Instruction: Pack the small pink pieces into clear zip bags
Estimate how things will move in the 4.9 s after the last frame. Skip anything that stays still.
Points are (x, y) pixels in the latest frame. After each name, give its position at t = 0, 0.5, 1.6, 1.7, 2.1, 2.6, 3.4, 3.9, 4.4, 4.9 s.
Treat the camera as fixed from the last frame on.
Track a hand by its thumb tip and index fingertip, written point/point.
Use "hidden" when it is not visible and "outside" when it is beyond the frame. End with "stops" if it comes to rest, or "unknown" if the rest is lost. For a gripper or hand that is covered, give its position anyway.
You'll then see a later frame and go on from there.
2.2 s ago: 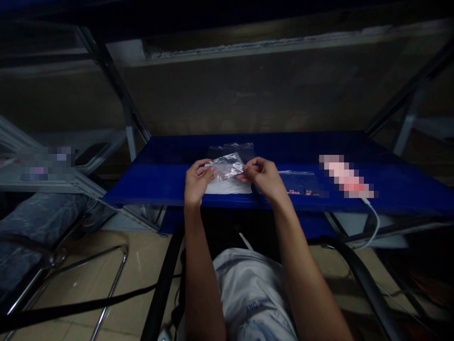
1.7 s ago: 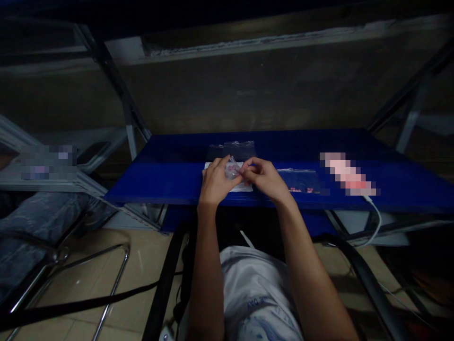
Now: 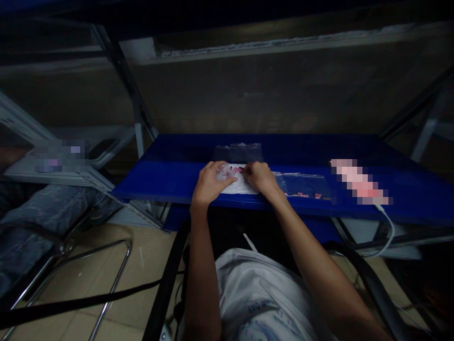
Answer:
clear zip bag: (225, 173) (231, 175) (230, 175) (231, 175) (229, 174) (233, 178) (235, 180) (228, 179) (234, 180) (235, 180)
left hand: (235, 178)/(228, 165) (240, 182)/(237, 168) (239, 181)/(234, 167) (241, 182)/(235, 167) (240, 181)/(234, 166) (245, 183)/(236, 167) (247, 186)/(236, 172) (240, 181)/(228, 169) (246, 182)/(235, 171) (247, 182)/(238, 171)
right hand: (245, 172)/(243, 173) (240, 169)/(238, 172) (246, 164)/(244, 167) (241, 166)/(240, 168) (247, 164)/(243, 167) (248, 169)/(244, 170) (244, 161)/(241, 164) (245, 169)/(240, 170) (241, 164)/(241, 166) (238, 166)/(237, 168)

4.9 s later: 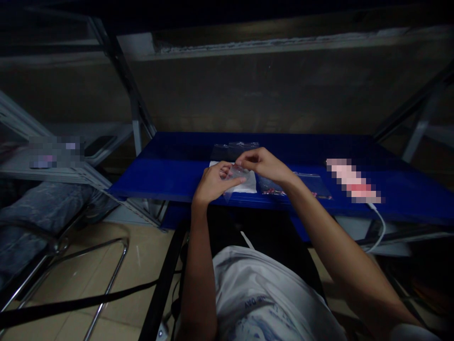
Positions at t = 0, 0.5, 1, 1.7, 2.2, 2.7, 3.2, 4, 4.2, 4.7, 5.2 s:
clear zip bag: (233, 179) (228, 177) (228, 177) (228, 177) (229, 175) (228, 176) (234, 176) (238, 180) (238, 177) (241, 175) (243, 175)
left hand: (245, 181)/(237, 169) (238, 175)/(227, 167) (240, 174)/(228, 167) (239, 178)/(229, 167) (241, 179)/(230, 166) (239, 177)/(229, 166) (244, 183)/(237, 167) (241, 171)/(239, 161) (235, 162)/(233, 162) (235, 162)/(233, 165) (239, 159)/(237, 163)
right hand: (237, 164)/(236, 167) (245, 165)/(239, 166) (242, 168)/(237, 168) (243, 161)/(239, 163) (242, 159)/(237, 161) (243, 165)/(238, 167) (238, 169)/(235, 172) (241, 169)/(239, 173) (247, 168)/(245, 164) (251, 167)/(252, 165) (248, 165)/(252, 165)

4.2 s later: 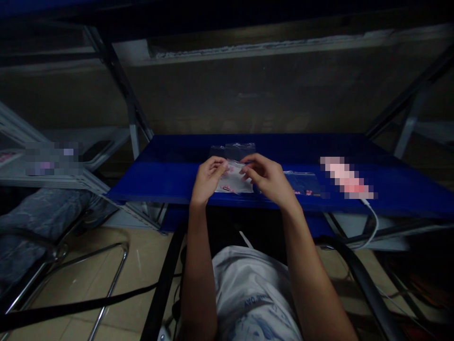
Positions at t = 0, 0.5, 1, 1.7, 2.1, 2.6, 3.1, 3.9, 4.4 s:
clear zip bag: (233, 178) (237, 176) (239, 176) (240, 179) (239, 178) (239, 181) (242, 180) stops
left hand: (230, 163)/(228, 164) (231, 163)/(229, 167) (235, 160)/(232, 164) (239, 163)/(234, 168) (242, 164)/(237, 168) (242, 166)/(240, 170) stops
right hand: (242, 169)/(240, 165) (246, 168)/(247, 166) (243, 166)/(247, 165) (248, 163)/(249, 167) (243, 163)/(245, 166) (240, 165)/(244, 172) (245, 164)/(243, 171) (244, 169)/(246, 169) (245, 169)/(245, 173)

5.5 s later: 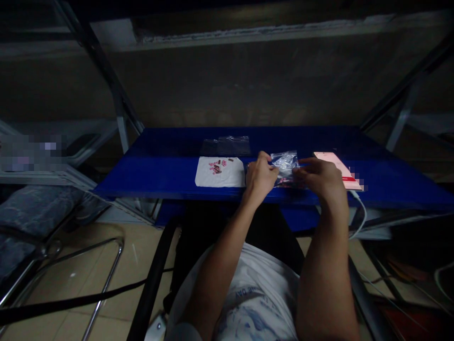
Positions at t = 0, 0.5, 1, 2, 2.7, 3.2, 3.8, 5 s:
clear zip bag: (285, 167) (284, 174) (268, 175) stops
clear zip bag: (228, 146) (228, 146) (228, 146) (245, 142) (233, 157) (217, 163) (215, 164) (203, 168)
left hand: (276, 168)/(275, 161) (274, 171)/(270, 166) (250, 167)/(252, 165) (241, 141)/(243, 146) (227, 167)/(222, 157) (217, 170)/(210, 160) (222, 171)/(217, 150) (211, 169)/(204, 159)

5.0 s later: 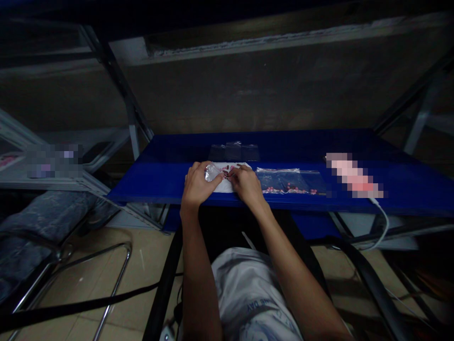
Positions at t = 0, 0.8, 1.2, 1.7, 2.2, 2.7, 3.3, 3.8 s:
left hand: (221, 175)/(214, 165) (225, 182)/(220, 167) (230, 184)/(227, 169) (230, 184)/(226, 169) (220, 176)/(213, 163) stops
right hand: (232, 177)/(228, 175) (234, 171)/(233, 172) (230, 171)/(227, 171) (229, 168)/(226, 170) (226, 178)/(222, 178) (229, 171)/(224, 172) (231, 166)/(226, 165) (227, 175)/(224, 175)

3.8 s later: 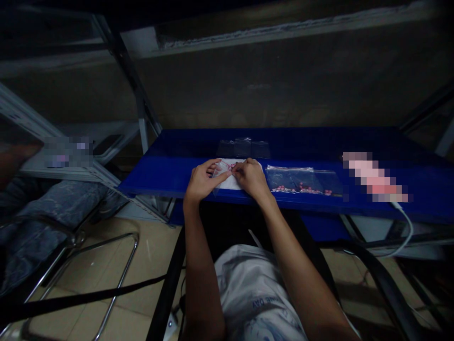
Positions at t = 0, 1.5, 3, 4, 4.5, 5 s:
right hand: (236, 172)/(232, 171) (234, 168)/(230, 169) (237, 168)/(230, 169) (225, 160)/(227, 164) (235, 159)/(231, 160) (232, 169)/(227, 170)

